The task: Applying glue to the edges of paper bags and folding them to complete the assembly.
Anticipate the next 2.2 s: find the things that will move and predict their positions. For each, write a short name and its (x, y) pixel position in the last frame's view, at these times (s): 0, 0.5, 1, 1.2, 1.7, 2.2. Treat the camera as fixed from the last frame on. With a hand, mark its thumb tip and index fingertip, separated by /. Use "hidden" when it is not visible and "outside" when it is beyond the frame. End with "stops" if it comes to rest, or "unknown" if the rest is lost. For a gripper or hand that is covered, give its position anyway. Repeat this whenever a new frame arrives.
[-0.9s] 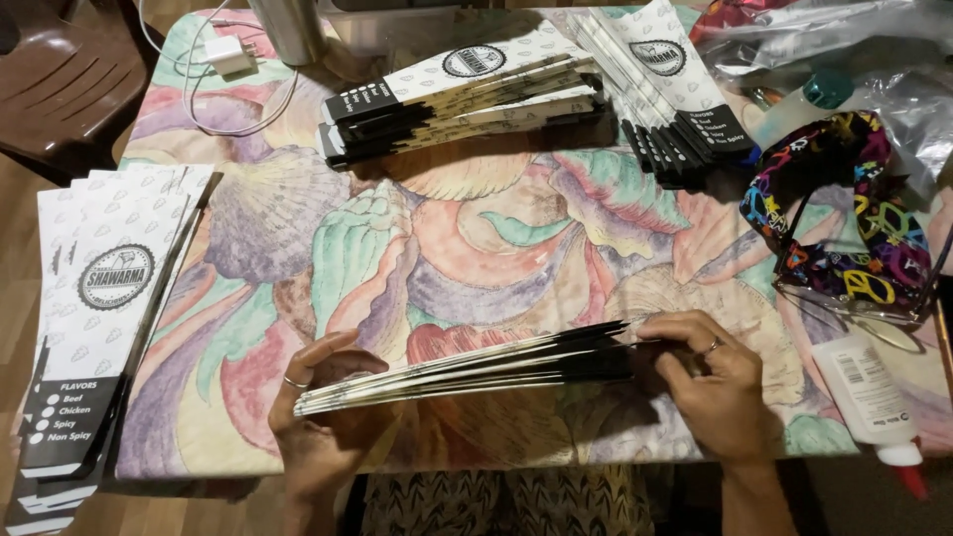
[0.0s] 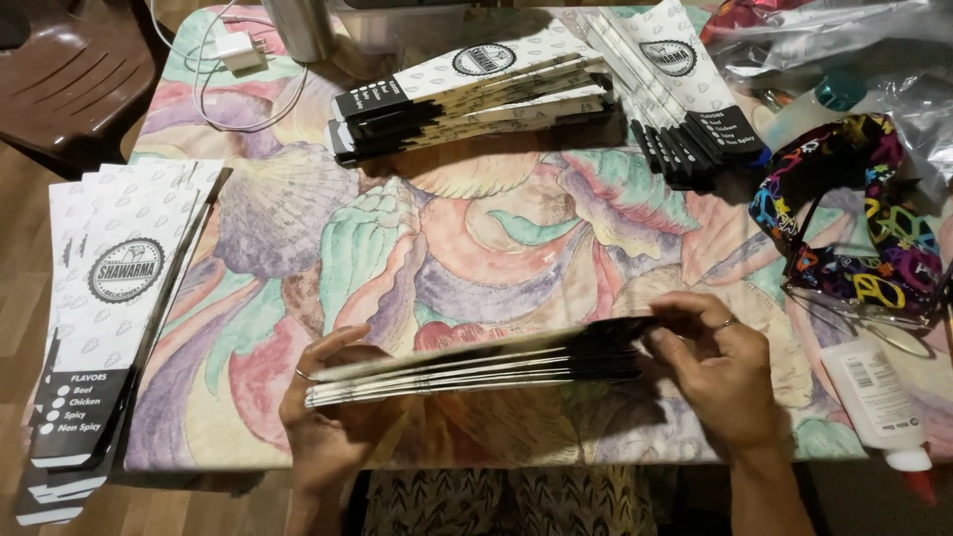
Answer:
left hand: (410, 395)/(361, 328) (411, 400)/(362, 330) (409, 397)/(363, 328) (406, 399)/(364, 328) (406, 397)/(366, 328) (406, 394)/(384, 352)
right hand: (652, 341)/(654, 306) (635, 355)/(637, 330) (653, 340)/(639, 319) (648, 348)/(641, 323) (648, 351)/(632, 294) (621, 393)/(612, 342)

